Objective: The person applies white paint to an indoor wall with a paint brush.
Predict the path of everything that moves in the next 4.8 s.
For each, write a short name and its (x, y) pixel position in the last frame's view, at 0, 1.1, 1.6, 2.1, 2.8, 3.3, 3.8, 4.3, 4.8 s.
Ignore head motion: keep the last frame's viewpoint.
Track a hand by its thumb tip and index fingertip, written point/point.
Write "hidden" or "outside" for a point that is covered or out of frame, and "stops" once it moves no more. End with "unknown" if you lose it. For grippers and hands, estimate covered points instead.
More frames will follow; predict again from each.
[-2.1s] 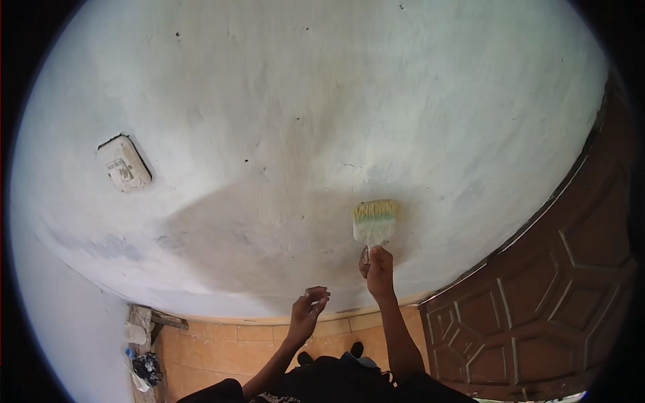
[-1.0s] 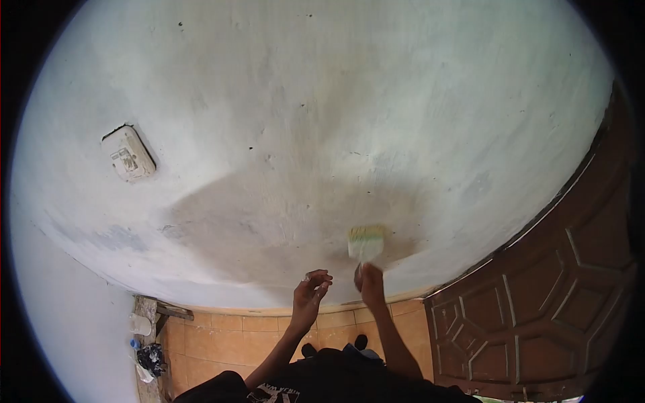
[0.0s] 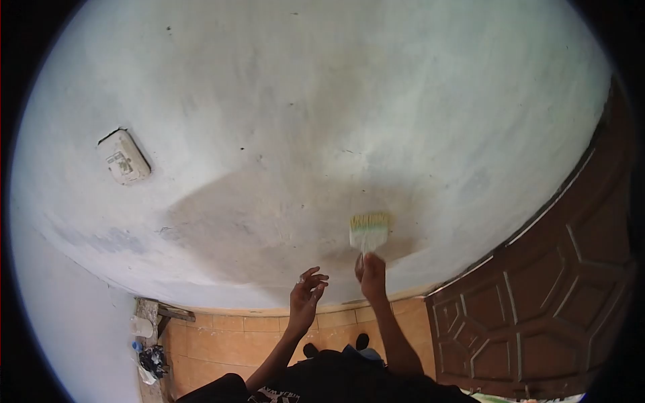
wide white paint brush with yellow-green bristles: (369, 238) (366, 250) (371, 241) (371, 244) (377, 261) (368, 271) (385, 258) (384, 257) (387, 253)
left hand: (324, 285)/(319, 269) (318, 279)/(317, 270) (321, 279)/(320, 271) (327, 284)/(327, 276) (331, 284)/(330, 276) (343, 282)/(342, 273) (356, 277)/(356, 268) (353, 274)/(352, 265) (343, 288)/(341, 279)
right hand: (366, 253)/(363, 271) (366, 264)/(362, 281) (361, 262)/(362, 276) (366, 260)/(365, 274) (378, 277)/(376, 293) (371, 282)/(369, 298) (387, 272)/(383, 288) (385, 269)/(379, 283) (386, 265)/(380, 277)

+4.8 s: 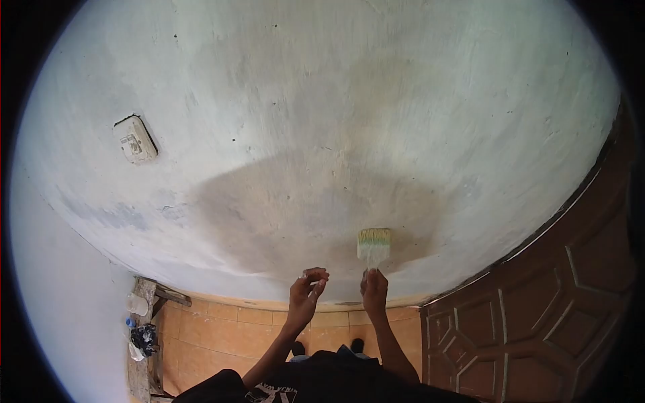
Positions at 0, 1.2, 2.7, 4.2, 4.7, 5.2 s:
wide white paint brush with yellow-green bristles: (374, 254) (369, 231) (373, 242) (363, 264) stops
left hand: (324, 281)/(324, 273) (328, 277)/(329, 270) (333, 276)/(335, 268) (321, 268)/(322, 260) (331, 277)/(332, 271) (334, 280)/(337, 275)
right hand: (372, 266)/(365, 277) (372, 245)/(366, 264) (374, 259)/(366, 275) (364, 276)/(360, 293) stops

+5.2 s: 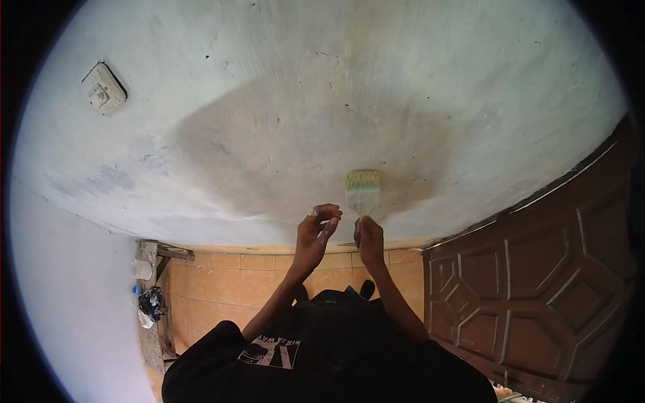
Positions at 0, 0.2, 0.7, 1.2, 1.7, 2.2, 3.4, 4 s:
wide white paint brush with yellow-green bristles: (363, 199) (383, 167) (371, 173) (372, 176) (368, 191) (358, 200) (384, 159) (376, 144)
left hand: (336, 218)/(339, 213) (339, 219)/(341, 211) (335, 219)/(337, 211) (333, 218)/(336, 209) (336, 220)/(339, 211) (343, 221)/(344, 213) (323, 215)/(324, 208) (333, 213)/(334, 207)
right hand: (366, 212)/(361, 230) (380, 186)/(372, 208) (373, 191)/(364, 212) (372, 194)/(365, 214) (367, 207)/(362, 225) (360, 212)/(355, 229) (384, 179)/(372, 197) (377, 169)/(370, 193)

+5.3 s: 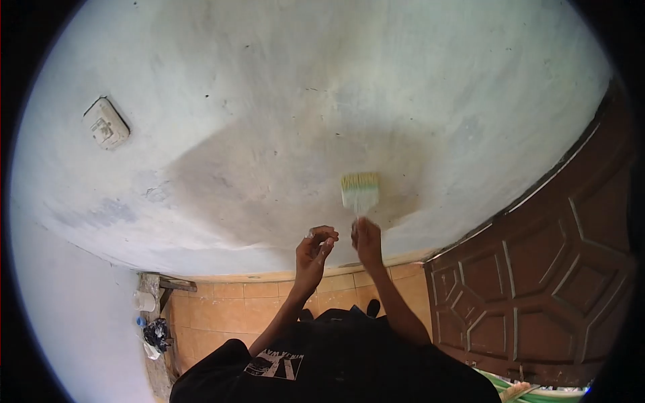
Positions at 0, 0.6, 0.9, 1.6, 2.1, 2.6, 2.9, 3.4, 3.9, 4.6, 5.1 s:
wide white paint brush with yellow-green bristles: (361, 200) (359, 210) (368, 170) (362, 213) (359, 215) (360, 209) (368, 164) (377, 170) (377, 181) (367, 153) (376, 160)
left hand: (332, 239)/(332, 232) (331, 241)/(330, 235) (339, 241)/(338, 233) (332, 240)/(332, 234) (329, 238)/(330, 231) (325, 230)/(328, 228) (335, 233)/(335, 228) (330, 233)/(330, 228) (340, 230)/(340, 227) (339, 226)/(338, 222) (324, 226)/(327, 223)
right hand: (361, 218)/(356, 233) (362, 225)/(357, 241) (368, 194)/(363, 212) (364, 231)/(359, 246) (361, 235)/(356, 250) (361, 227)/(357, 241) (372, 191)/(366, 209) (376, 195)/(369, 212) (379, 201)/(369, 219) (373, 178)/(362, 196) (373, 179)/(364, 198)

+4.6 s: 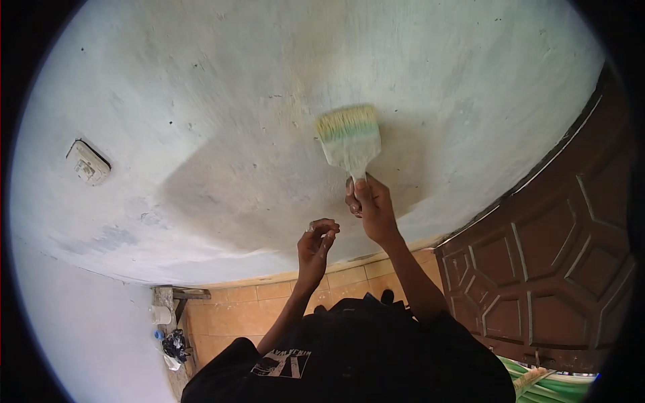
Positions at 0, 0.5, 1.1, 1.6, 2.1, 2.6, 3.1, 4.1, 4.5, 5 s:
wide white paint brush with yellow-green bristles: (353, 152) (364, 158) (356, 175) (359, 158) (377, 164) (369, 186) (372, 206) (375, 211) (370, 207) (374, 182)
left hand: (334, 231)/(334, 225) (319, 232)/(322, 228) (327, 234)/(330, 228) (327, 236)/(329, 231) (330, 235)/(332, 228) (330, 237)/(332, 232) (340, 241)/(341, 234) (329, 245)/(328, 241) (329, 244)/(330, 239) (333, 244)/(333, 238)
right hand: (362, 179)/(352, 199) (362, 180)/(356, 200) (360, 194)/(351, 210) (364, 179)/(355, 198) (373, 186)/(358, 197) (377, 210)/(369, 229) (373, 225)/(365, 240) (376, 234)/(367, 243) (374, 229)/(369, 243) (376, 203)/(369, 218)

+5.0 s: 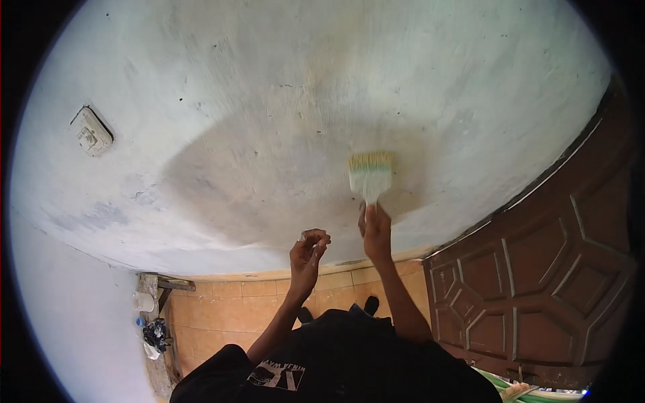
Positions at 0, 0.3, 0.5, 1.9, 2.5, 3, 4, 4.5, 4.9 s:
wide white paint brush with yellow-green bristles: (371, 183) (375, 187) (367, 178) (392, 171) (406, 152) (442, 149) (454, 154) (441, 172) (405, 207)
left hand: (324, 240)/(325, 235) (321, 238)/(321, 235) (322, 236)/(324, 231) (325, 245)/(326, 242) (344, 245)/(343, 242) (358, 242)/(358, 237) (381, 233)/(379, 229) (383, 236)/(382, 232) (367, 240)/(366, 235)
right hand: (371, 204)/(362, 219) (375, 209)/(367, 229) (366, 199)/(358, 215) (393, 192)/(386, 217) (408, 181)/(400, 206) (434, 183)/(430, 204) (455, 179)/(446, 200) (440, 194)/(437, 216) (409, 227)/(404, 244)

